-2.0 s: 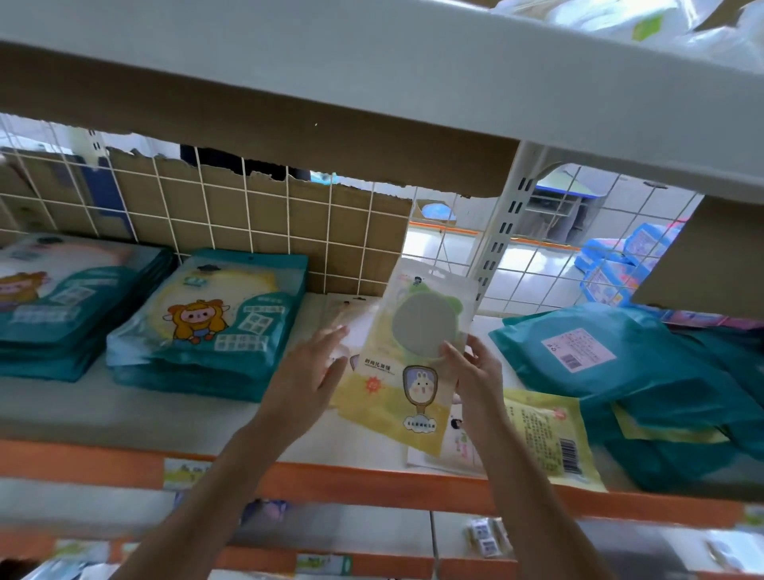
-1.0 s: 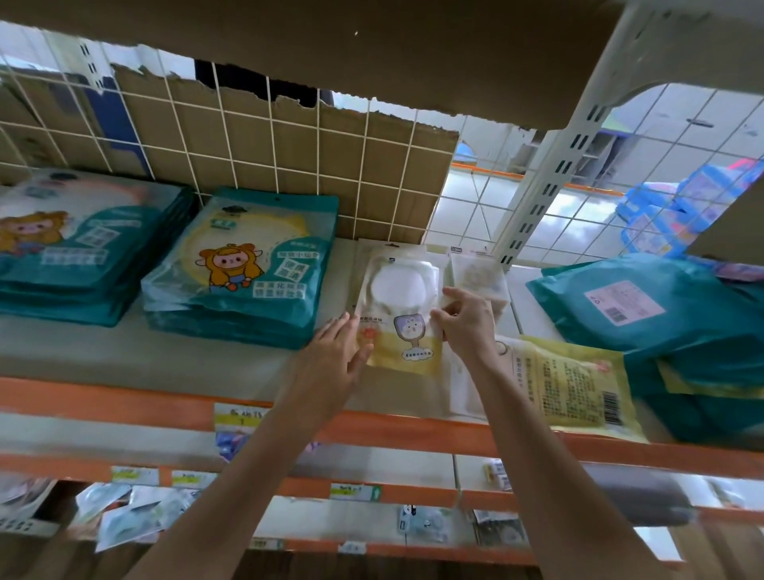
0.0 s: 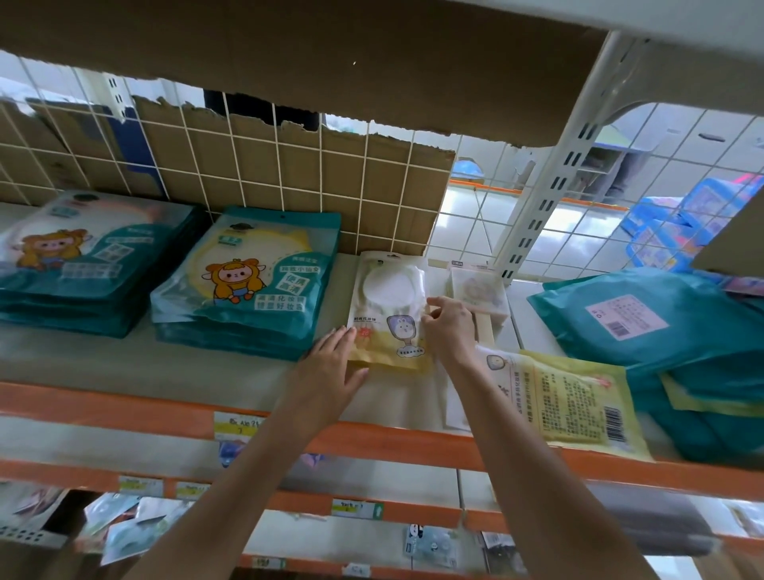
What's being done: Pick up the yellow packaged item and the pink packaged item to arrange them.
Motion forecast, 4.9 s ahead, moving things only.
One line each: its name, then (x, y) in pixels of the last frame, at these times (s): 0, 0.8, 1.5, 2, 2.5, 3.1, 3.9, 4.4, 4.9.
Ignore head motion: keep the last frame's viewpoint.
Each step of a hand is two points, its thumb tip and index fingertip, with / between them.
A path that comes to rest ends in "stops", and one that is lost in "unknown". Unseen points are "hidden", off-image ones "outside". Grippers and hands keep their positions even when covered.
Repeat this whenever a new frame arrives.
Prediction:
yellow packet with oval mirror: (543, 397) (543, 397) (553, 373) (473, 353) (422, 304) (462, 302) (395, 314) stops
left hand: (370, 359)/(354, 316) (374, 366)/(366, 317) (386, 361)/(378, 322) (460, 348)/(433, 302) (422, 313)/(396, 269) (449, 308)/(422, 271) (382, 289)/(362, 261) (435, 388)/(411, 323) (406, 359)/(397, 311)
right hand: (428, 314)/(428, 297) (524, 370)/(538, 342) (564, 350)/(596, 360) (497, 330)/(500, 330) (431, 367)/(444, 313) (481, 330)/(480, 313) (449, 364)/(474, 318) (442, 372)/(459, 322) (443, 373)/(457, 325)

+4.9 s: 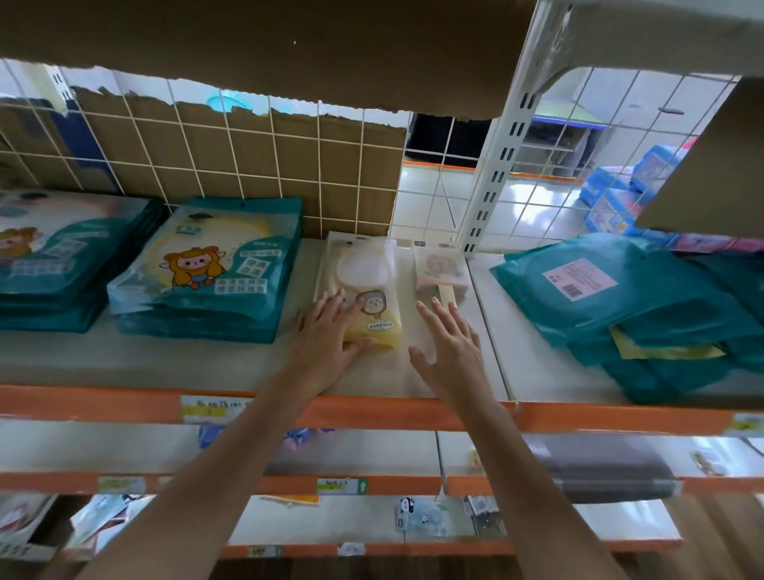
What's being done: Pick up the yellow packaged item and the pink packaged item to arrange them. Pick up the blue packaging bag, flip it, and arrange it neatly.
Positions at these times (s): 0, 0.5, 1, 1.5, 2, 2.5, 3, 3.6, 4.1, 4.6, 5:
teal bag with orange mirror: (587, 282) (587, 282) (587, 282) (587, 282) (587, 282) (587, 282) (587, 282) (599, 282) (558, 286) (575, 308) (602, 295)
teal bag with grey mirror: hidden hidden hidden hidden hidden (668, 318) (668, 318) (668, 318) (679, 316) (741, 321) outside
left hand: (372, 333)/(360, 289) (373, 335)/(355, 290) (371, 331)/(349, 290) (382, 327)/(361, 283) (510, 333)/(507, 282) (684, 385)/(670, 327) (674, 327)/(659, 281) (650, 307)/(615, 274) (582, 276)/(536, 255) (587, 265)/(571, 269) (617, 235)/(609, 244)
right hand: (408, 343)/(419, 297) (409, 343)/(422, 298) (395, 341)/(407, 301) (393, 329)/(407, 296) (538, 353)/(561, 308) (721, 392)/(739, 341) (724, 339)/(742, 295) (683, 281)/(697, 280) (672, 286)/(678, 288) (691, 281)/(694, 279) (753, 280)/(741, 280)

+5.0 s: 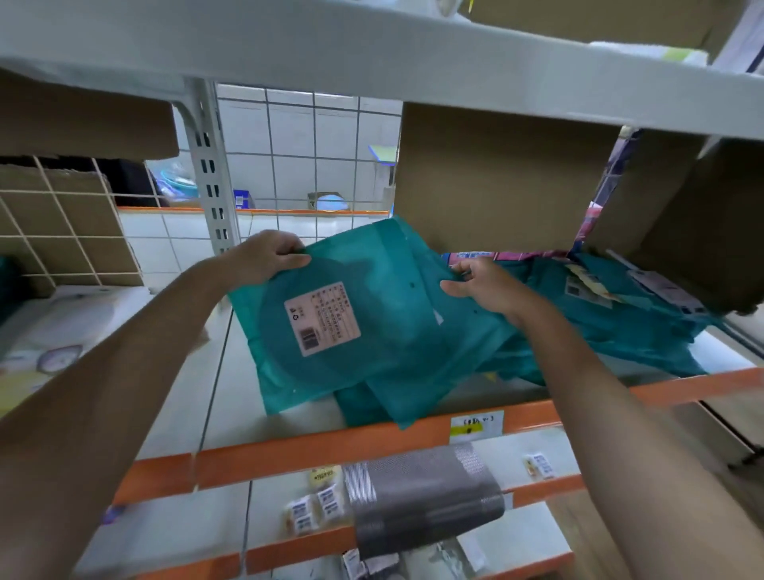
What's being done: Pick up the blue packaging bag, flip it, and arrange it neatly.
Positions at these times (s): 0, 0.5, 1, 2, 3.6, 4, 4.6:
teal bag with orange mirror: (334, 317) (313, 338) (189, 477) outside hidden outside outside
teal bag with grey mirror: (454, 335) (490, 373) (425, 472) outside outside outside outside
left hand: (310, 257)/(306, 266) (296, 273)/(290, 279) (145, 411)/(144, 403) outside unknown
right hand: (439, 285)/(441, 286) (480, 317)/(492, 315) (418, 404)/(424, 373) outside outside outside outside

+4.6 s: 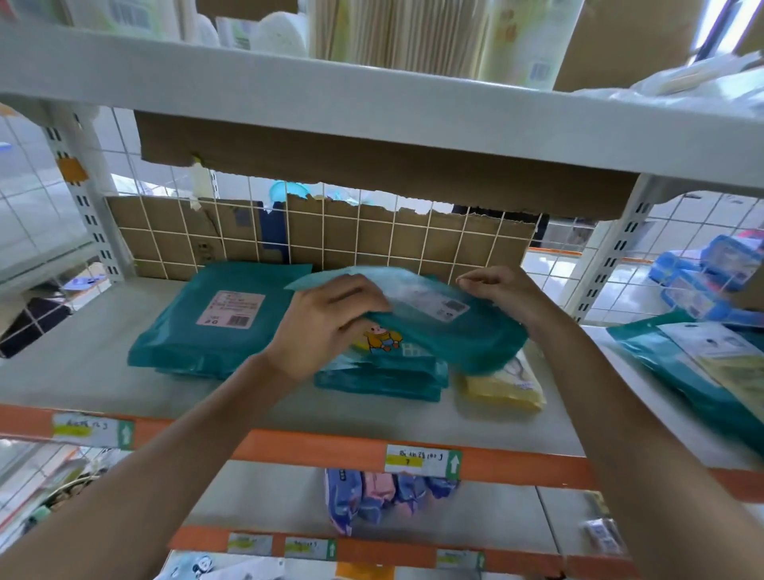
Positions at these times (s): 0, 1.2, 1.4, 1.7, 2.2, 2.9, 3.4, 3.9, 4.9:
teal bag with orange mirror: (223, 316) (223, 316) (223, 316) (223, 316) (223, 316) (223, 316) (223, 316) (223, 316) (197, 299)
teal bag with grey mirror: (424, 313) (433, 272) (417, 281) (391, 305) (383, 320) (389, 319) stops
left hand: (376, 307)/(388, 300) (365, 280)/(342, 259) (368, 295)/(366, 282) (346, 289)/(346, 279) (349, 297)/(330, 280) (407, 362)/(406, 319) (388, 361)/(372, 312) (273, 361)/(258, 315) (179, 299)/(198, 303)
right hand: (454, 280)/(451, 282) (485, 274)/(487, 268) (465, 290)/(466, 285) (468, 329)/(474, 317) (438, 374)/(454, 344) (436, 378)/(454, 347) (438, 379)/(462, 340) (373, 358)/(387, 308) (261, 329)/(284, 273)

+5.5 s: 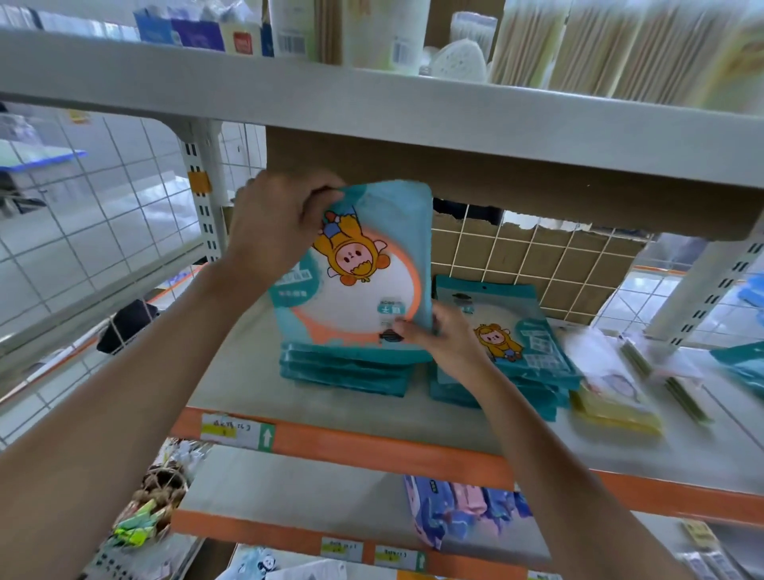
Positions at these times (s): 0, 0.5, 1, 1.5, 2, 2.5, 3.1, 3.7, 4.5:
teal bag with orange mirror: (355, 269) (367, 336) (350, 302) (368, 311) (388, 324) (374, 322) (352, 315) stops
left hand: (335, 181)/(340, 178) (403, 303)/(413, 266) (325, 244)/(331, 245) (321, 281)/(319, 281) (291, 361)/(276, 332) (286, 377)/(275, 354) (288, 375)/(278, 353) (284, 339)/(282, 319) (292, 338)/(288, 317)
right hand: (392, 328)/(392, 312) (403, 325)/(421, 327) (454, 306)/(459, 285) (406, 337)/(413, 315) (423, 313)/(424, 315) (418, 331)/(422, 324) (389, 330)/(398, 327) (398, 326)/(410, 316) (405, 329)/(413, 307)

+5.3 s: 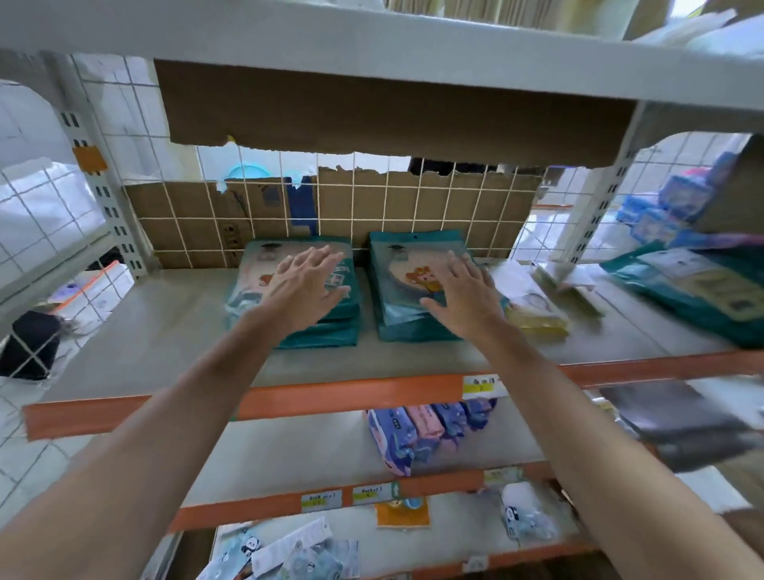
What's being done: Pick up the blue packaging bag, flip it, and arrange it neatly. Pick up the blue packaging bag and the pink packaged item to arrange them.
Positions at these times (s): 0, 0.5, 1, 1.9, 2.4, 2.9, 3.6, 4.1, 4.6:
left hand: (350, 283)/(343, 244) (537, 306)/(522, 272) (713, 339)/(690, 306) outside outside outside outside outside outside
right hand: (421, 295)/(430, 256) (599, 336)/(604, 288) outside outside outside outside outside outside outside

